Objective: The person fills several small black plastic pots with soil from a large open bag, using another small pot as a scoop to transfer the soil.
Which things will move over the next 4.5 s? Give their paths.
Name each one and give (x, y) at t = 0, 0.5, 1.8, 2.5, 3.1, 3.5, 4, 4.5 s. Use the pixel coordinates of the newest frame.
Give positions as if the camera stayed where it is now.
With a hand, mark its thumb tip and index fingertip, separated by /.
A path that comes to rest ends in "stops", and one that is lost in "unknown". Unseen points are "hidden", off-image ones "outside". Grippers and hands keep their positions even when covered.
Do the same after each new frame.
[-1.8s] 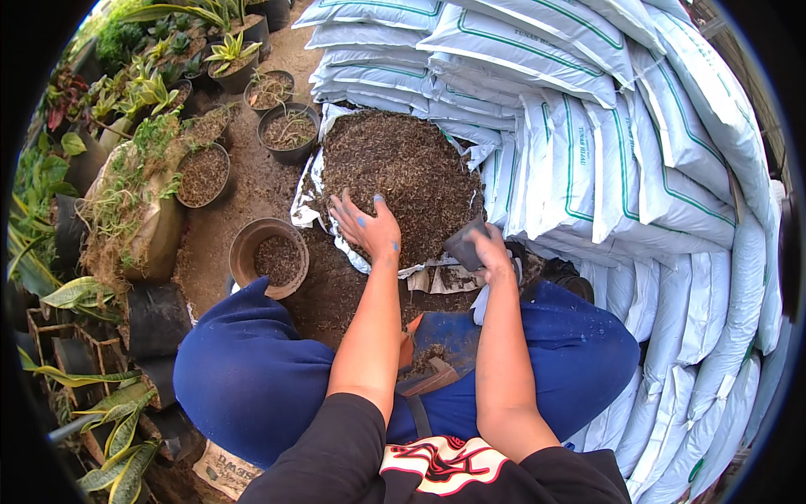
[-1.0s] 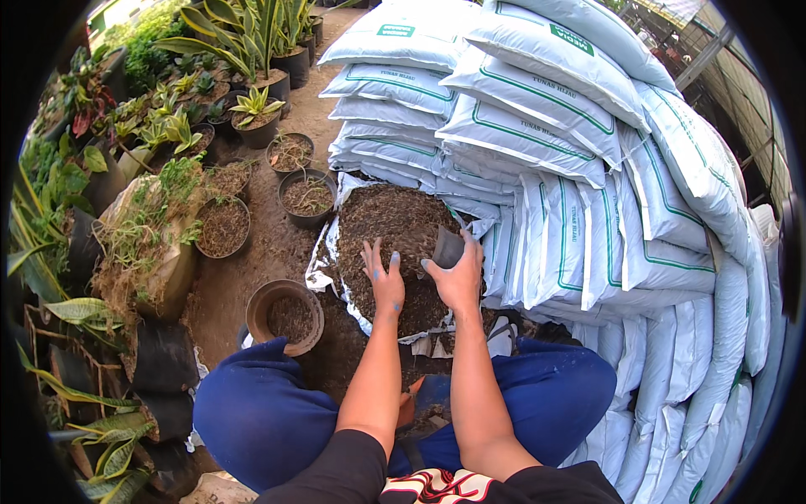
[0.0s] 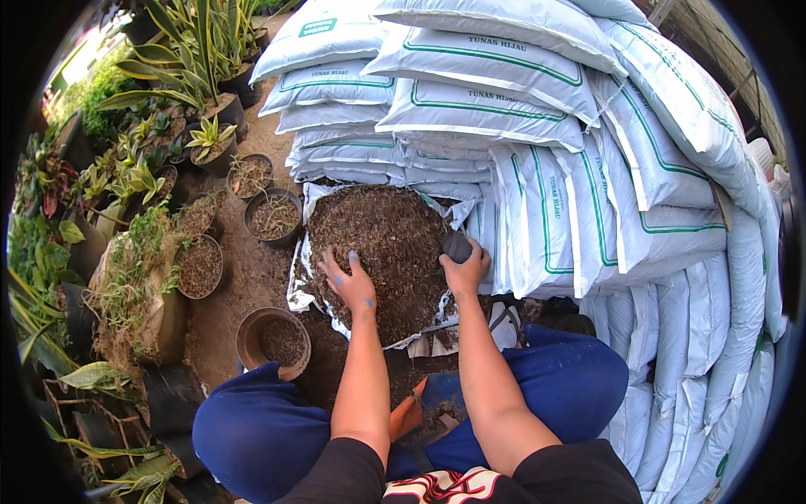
small black plastic pot: (457, 247) (435, 245) (458, 252) (446, 256) (405, 229) (406, 195) (451, 223) (430, 250)
left hand: (352, 253)/(330, 248) (374, 247)/(362, 234) (365, 254)/(347, 241) (388, 252)/(378, 238) (362, 255)/(354, 243) (357, 259)/(342, 248) (373, 250)/(345, 240) (387, 245)/(375, 227)
right hand: (439, 259)/(470, 238) (419, 257)/(443, 232) (440, 264)/(478, 248) (435, 252)/(458, 238) (401, 257)/(418, 204) (409, 239)/(414, 184) (435, 236)/(462, 213) (414, 255)/(443, 251)

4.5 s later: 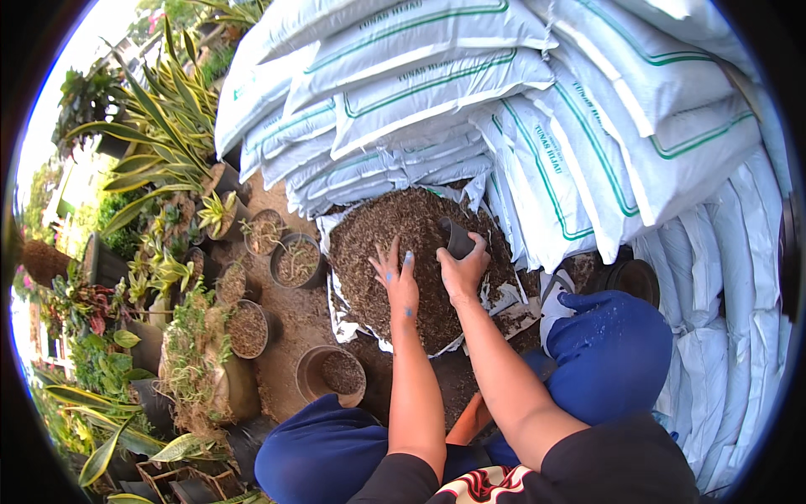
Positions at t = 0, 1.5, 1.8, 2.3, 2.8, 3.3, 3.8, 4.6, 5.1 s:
small black plastic pot: (458, 241) (469, 242) (478, 260) (460, 255) (424, 211) (390, 232) (426, 189) (391, 215) (448, 188)
left hand: (410, 252)/(395, 237) (395, 265)/(380, 256) (400, 266)/(381, 259) (410, 256)/(412, 245) (403, 261)/(395, 253) (411, 259)/(395, 251) (392, 272)/(372, 271) (398, 263)/(386, 257) (405, 264)/(386, 258)
right hand: (443, 252)/(473, 237) (457, 260)/(484, 229) (463, 272)/(496, 255) (447, 262)/(473, 241) (429, 240)/(429, 189) (434, 242)/(377, 218) (435, 208)/(425, 163) (416, 235)/(385, 195) (454, 202)/(447, 154)

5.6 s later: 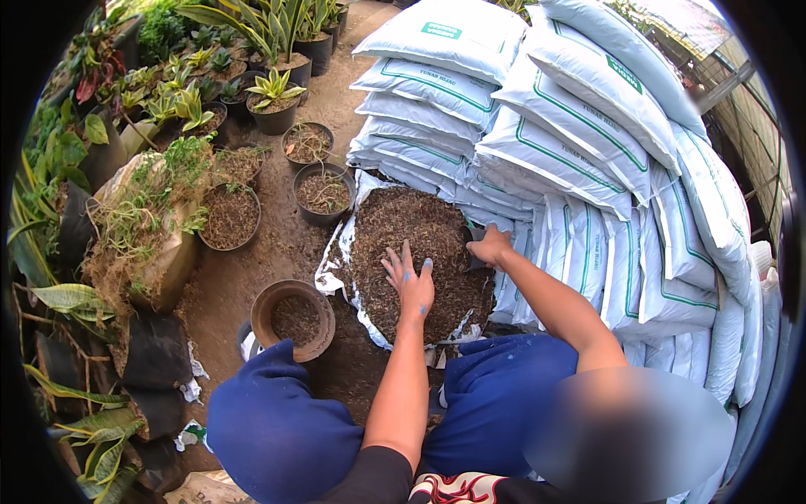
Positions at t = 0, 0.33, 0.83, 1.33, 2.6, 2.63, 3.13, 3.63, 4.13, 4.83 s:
small black plastic pot: (477, 244) (474, 235) (451, 207) (415, 180) (489, 231) (491, 235) (484, 247) (458, 220) (390, 182) (412, 215)
left hand: (429, 262)/(406, 242) (425, 257)/(413, 240) (420, 259)/(403, 242) (412, 261)/(409, 246) (432, 258)/(408, 239) (435, 258)/(410, 239) (441, 260)/(440, 243) (404, 265)/(391, 248) (366, 269)/(350, 262) (385, 261)/(369, 249)
right hand: (466, 247)/(488, 230) (471, 251)/(485, 216) (462, 236)/(465, 190) (434, 202)/(420, 166) (489, 246)/(504, 214) (489, 247)/(505, 217) (474, 252)/(494, 231) (463, 250)/(464, 205) (406, 204)/(392, 172) (429, 237)/(406, 217)

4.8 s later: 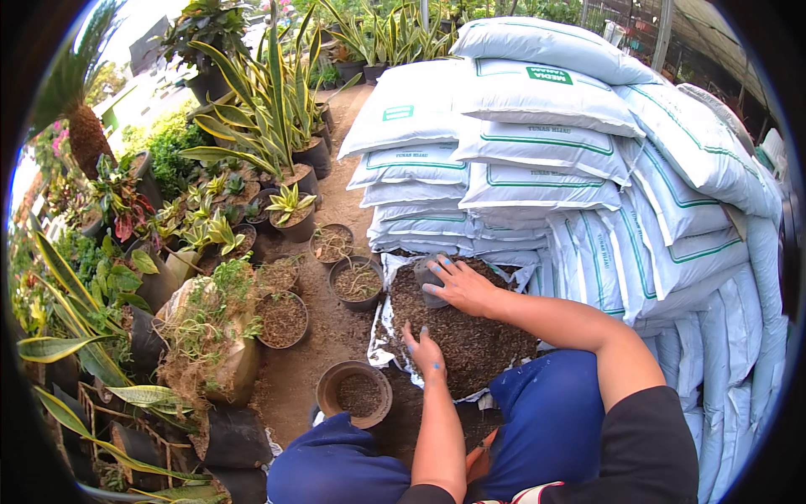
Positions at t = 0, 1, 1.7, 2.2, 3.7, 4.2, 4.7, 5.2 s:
small black plastic pot: (432, 281) (513, 299) (481, 274) (489, 257) (494, 266) (528, 293) (518, 314) (501, 248)
left hand: (424, 327)/(408, 321) (487, 321)/(471, 295) (438, 325)/(429, 319) (426, 325)/(403, 316) (451, 321)/(436, 309) (456, 321)/(426, 312) (460, 320)/(430, 310) (467, 305)/(440, 289)
right hand: (453, 295)/(428, 285) (504, 305)/(527, 282) (492, 299)/(487, 254) (493, 276)/(499, 237) (503, 291)/(507, 245) (525, 309)/(538, 271) (508, 310)/(534, 294) (500, 283)/(516, 229)

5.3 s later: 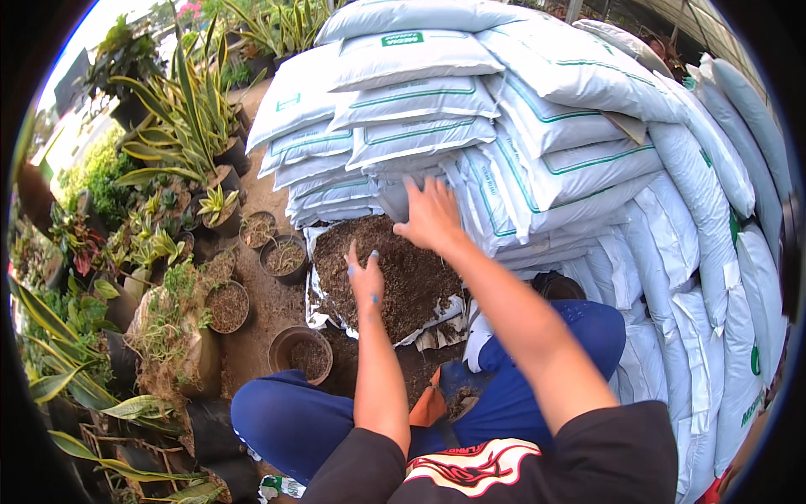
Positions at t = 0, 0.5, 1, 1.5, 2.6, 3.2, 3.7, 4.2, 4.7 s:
small black plastic pot: (398, 199) (466, 300) (472, 303) (430, 266) (419, 259) (438, 262) (436, 291) (397, 242) (429, 231)
left hand: (377, 254)/(357, 242) (388, 273)/(403, 258) (371, 275)/(391, 252) (371, 279)/(396, 250) (355, 282)/(388, 255) (368, 274)/(392, 254) (348, 286)/(380, 257) (356, 282)/(376, 258) (366, 277)/(381, 261)
right hand: (401, 228)/(416, 183) (456, 304)/(485, 309) (457, 305)/(489, 309) (422, 289)/(439, 256) (406, 279)/(430, 254) (426, 280)/(451, 259) (420, 295)/(456, 288) (393, 261)/(413, 227) (425, 251)/(443, 216)

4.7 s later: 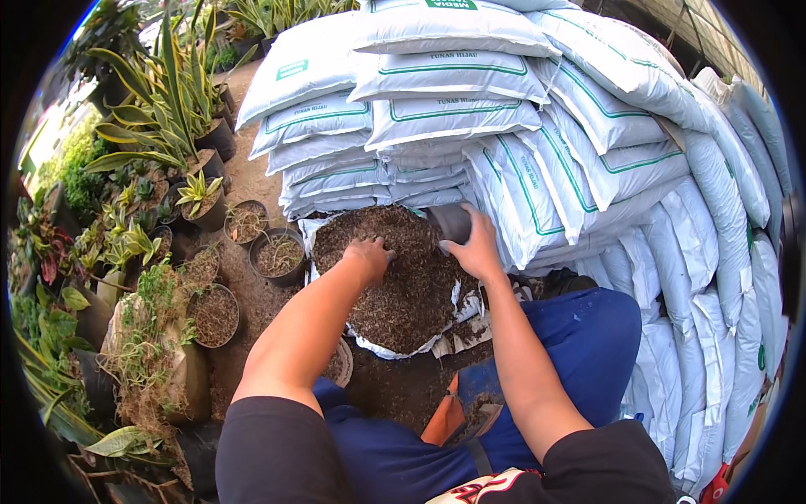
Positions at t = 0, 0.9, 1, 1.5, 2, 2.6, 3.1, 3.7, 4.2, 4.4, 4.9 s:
small black plastic pot: (450, 223) (424, 234) (417, 225) (459, 248) (447, 261) (423, 217) (420, 194) (439, 250) (433, 231) (434, 219) (426, 221)
left hand: (375, 275)/(391, 256) (372, 246)/(379, 243) (366, 248)/(373, 243) (366, 269)/(383, 249) (383, 271)/(405, 249) (371, 265)/(375, 251) (366, 261)/(369, 250) (365, 279)/(372, 255) (374, 269)/(372, 248) (371, 276)/(372, 259) (376, 298)/(374, 285)
right hand: (446, 245)/(466, 206) (424, 257)/(441, 215) (424, 251)/(435, 204) (449, 264)/(476, 236) (434, 268)/(462, 258) (420, 250)/(439, 206) (432, 230)/(438, 183) (420, 261)/(457, 248) (422, 243)/(452, 230) (420, 240)/(450, 213) (416, 248)/(440, 218)

